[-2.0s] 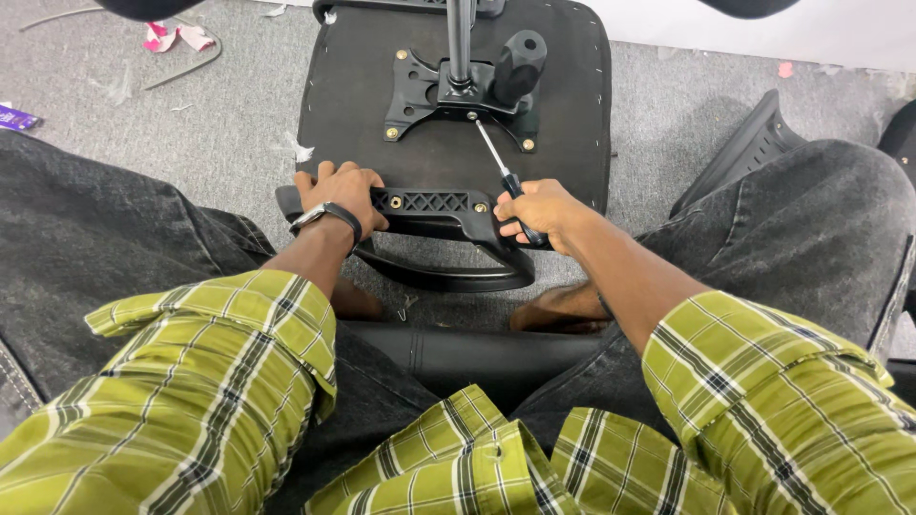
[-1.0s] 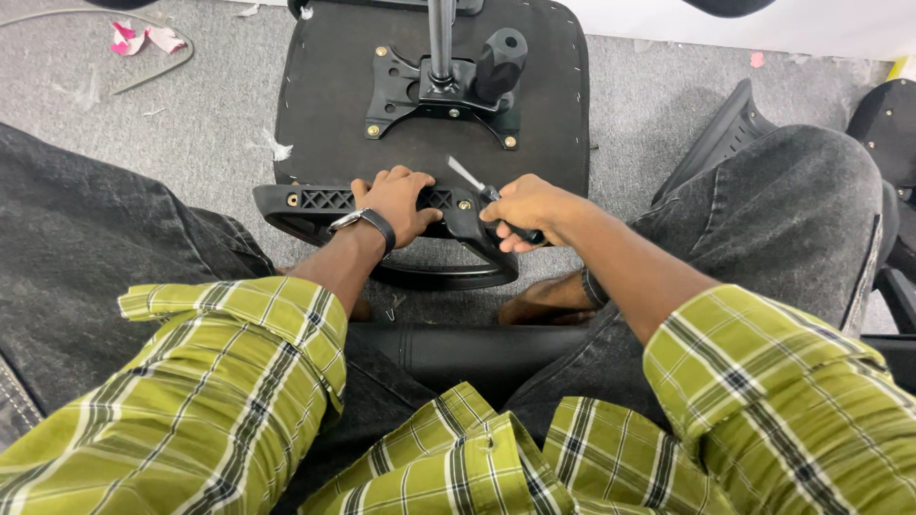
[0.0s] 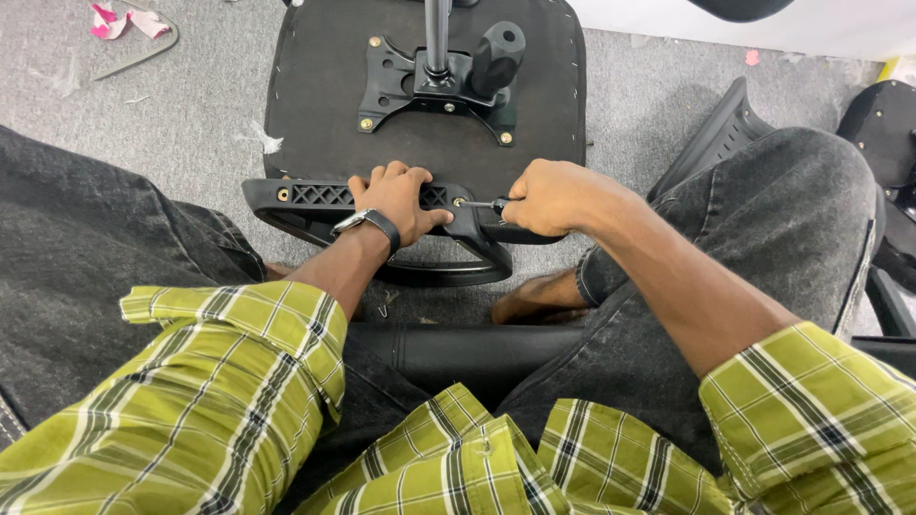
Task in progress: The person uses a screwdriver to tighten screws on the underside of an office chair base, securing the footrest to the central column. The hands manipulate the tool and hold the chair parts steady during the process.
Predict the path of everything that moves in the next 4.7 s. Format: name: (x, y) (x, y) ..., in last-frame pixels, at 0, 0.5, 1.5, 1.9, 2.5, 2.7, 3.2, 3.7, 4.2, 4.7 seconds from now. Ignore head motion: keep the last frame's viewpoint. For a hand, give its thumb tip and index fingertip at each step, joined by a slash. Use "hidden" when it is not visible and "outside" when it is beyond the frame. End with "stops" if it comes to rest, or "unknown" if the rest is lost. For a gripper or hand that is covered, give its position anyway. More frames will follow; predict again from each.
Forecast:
black-handled screwdriver: (508, 206) (502, 201) (488, 165) (492, 163) (497, 164) (496, 164) (493, 168) (487, 151) stops
left hand: (450, 222)/(427, 178) (445, 219)/(428, 178) (485, 188)/(478, 181) (474, 202)/(477, 165) (448, 216)/(456, 186) (449, 216)/(456, 186) (457, 214)/(468, 183) (487, 176)/(501, 151) (480, 175)/(478, 156) (482, 177)/(465, 165)
right hand: (512, 215)/(520, 221) (500, 201)/(526, 203) (490, 142)/(532, 164) (491, 150)/(528, 158) (501, 147)/(524, 143) (500, 152)/(523, 152) (502, 159)/(511, 139) (496, 161)/(492, 144) (458, 126)/(527, 127) (493, 135)/(521, 143)

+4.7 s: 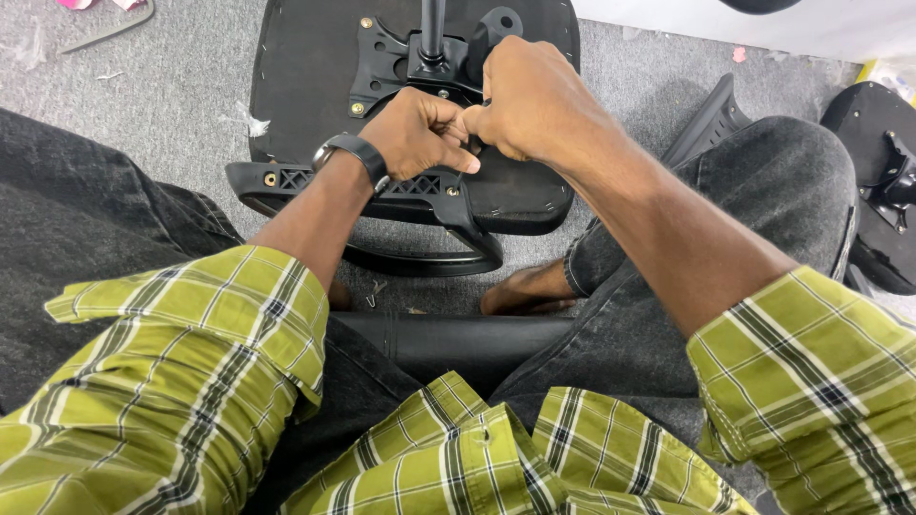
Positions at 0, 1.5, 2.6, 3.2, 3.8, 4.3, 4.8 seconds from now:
left hand: (473, 167)/(455, 154) (471, 166)/(472, 157) (473, 154)/(461, 150) (475, 158)/(437, 142) (475, 161)/(466, 151) (473, 158)/(441, 150) (472, 167)/(449, 157)
right hand: (484, 123)/(512, 130) (483, 143)/(459, 111) (462, 121)/(477, 86) (485, 94)/(522, 135) (483, 125)/(471, 118) (474, 114)/(518, 127) (490, 132)/(475, 112)

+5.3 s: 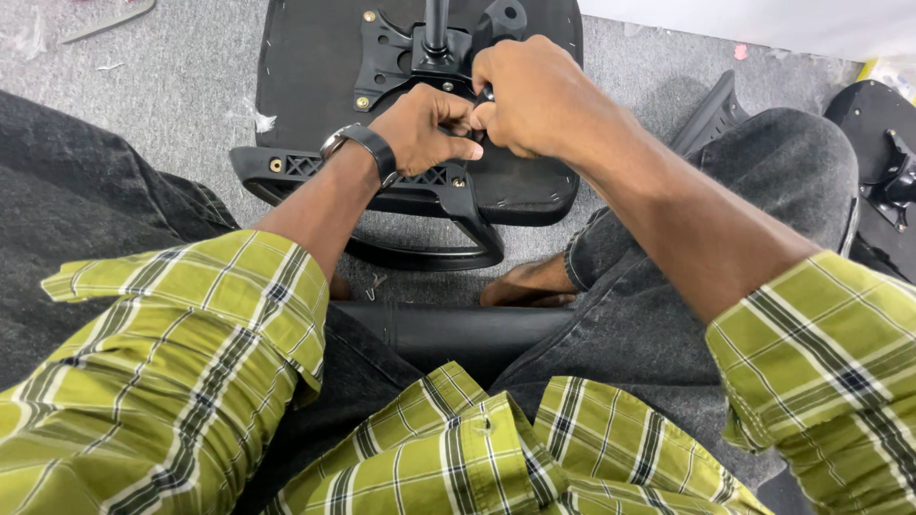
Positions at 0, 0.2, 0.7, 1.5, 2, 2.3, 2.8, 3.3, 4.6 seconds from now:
left hand: (479, 155)/(451, 141) (478, 158)/(449, 150) (483, 161)/(444, 149) (478, 156)/(443, 148) (479, 158)/(449, 149) (481, 156)/(487, 131) (483, 160)/(447, 147) (480, 160)/(452, 147) (487, 161)/(461, 153)
right hand: (486, 118)/(487, 92) (492, 124)/(469, 107) (488, 99)/(521, 122) (479, 94)/(527, 128) (497, 117)/(477, 98) (447, 102)/(505, 94) (496, 125)/(492, 103) (474, 110)/(532, 115) (496, 118)/(537, 136)

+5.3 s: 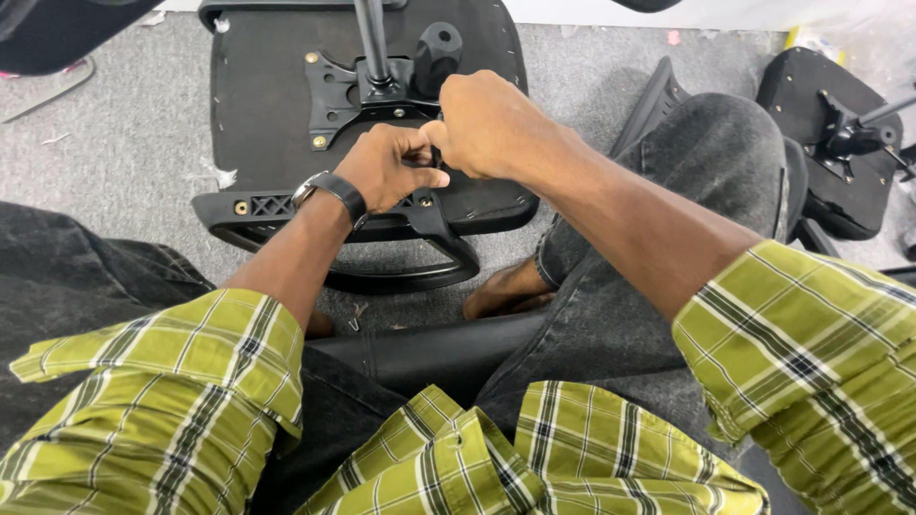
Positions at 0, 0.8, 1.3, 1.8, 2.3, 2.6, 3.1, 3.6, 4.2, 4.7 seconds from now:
right hand: (440, 130)/(479, 145) (431, 130)/(472, 155) (449, 147)/(452, 127) (441, 131)/(478, 158) (433, 160)/(440, 137) (429, 130)/(468, 142) (447, 157)/(412, 138) (429, 132)/(479, 163) (444, 151)/(443, 128) (422, 141)/(475, 156)

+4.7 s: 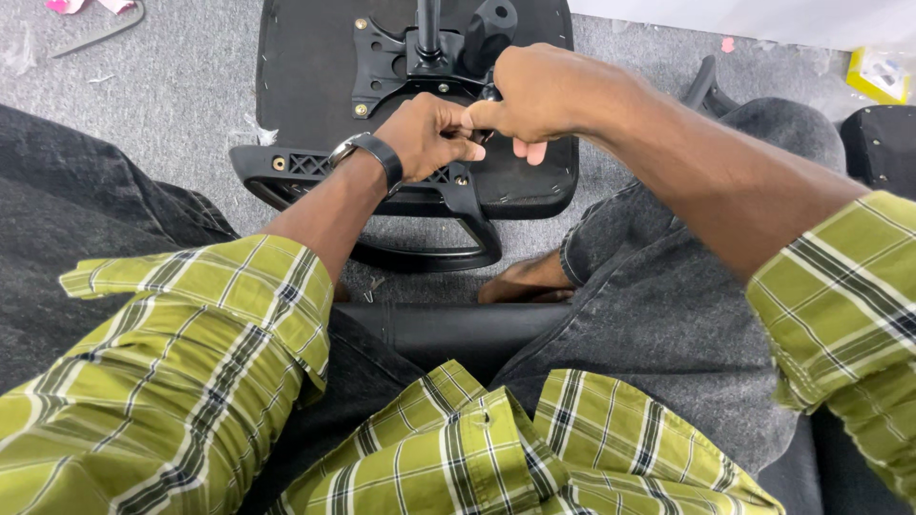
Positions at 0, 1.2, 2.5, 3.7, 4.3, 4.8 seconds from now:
left hand: (478, 156)/(458, 155) (480, 162)/(468, 147) (412, 190)/(410, 156) stops
right hand: (475, 116)/(525, 138) (477, 95)/(529, 127) (459, 104)/(488, 89) (463, 118)/(502, 86) (524, 127)/(485, 90) (494, 112)/(471, 82)

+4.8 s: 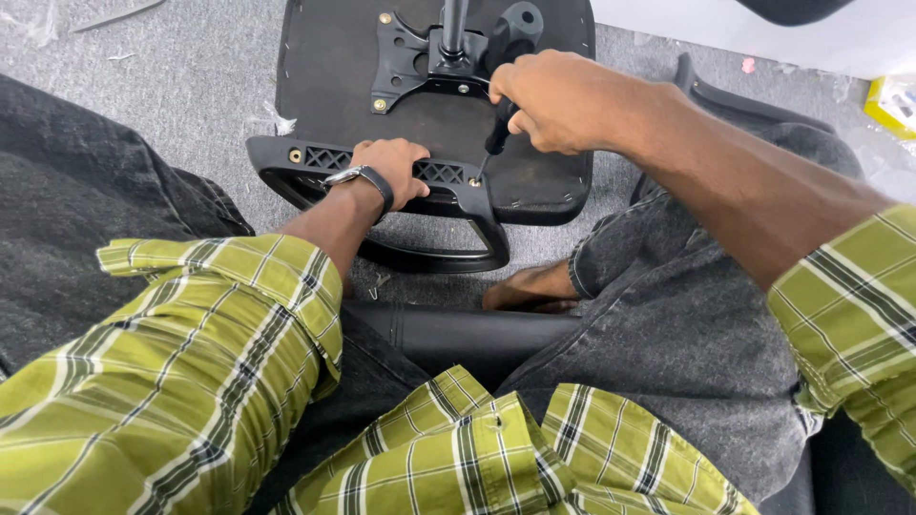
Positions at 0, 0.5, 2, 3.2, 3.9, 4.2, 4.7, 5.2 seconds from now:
black-handled screwdriver: (499, 132) (508, 138) (515, 170) (515, 177) (500, 160) (515, 151) (500, 148) (499, 152)
right hand: (518, 122)/(497, 91) (504, 105)/(565, 137) (511, 154)/(536, 181) (518, 193)/(524, 165) (498, 170)/(515, 147) (501, 160)/(522, 162) (514, 149)/(502, 134) (505, 161)/(522, 134)

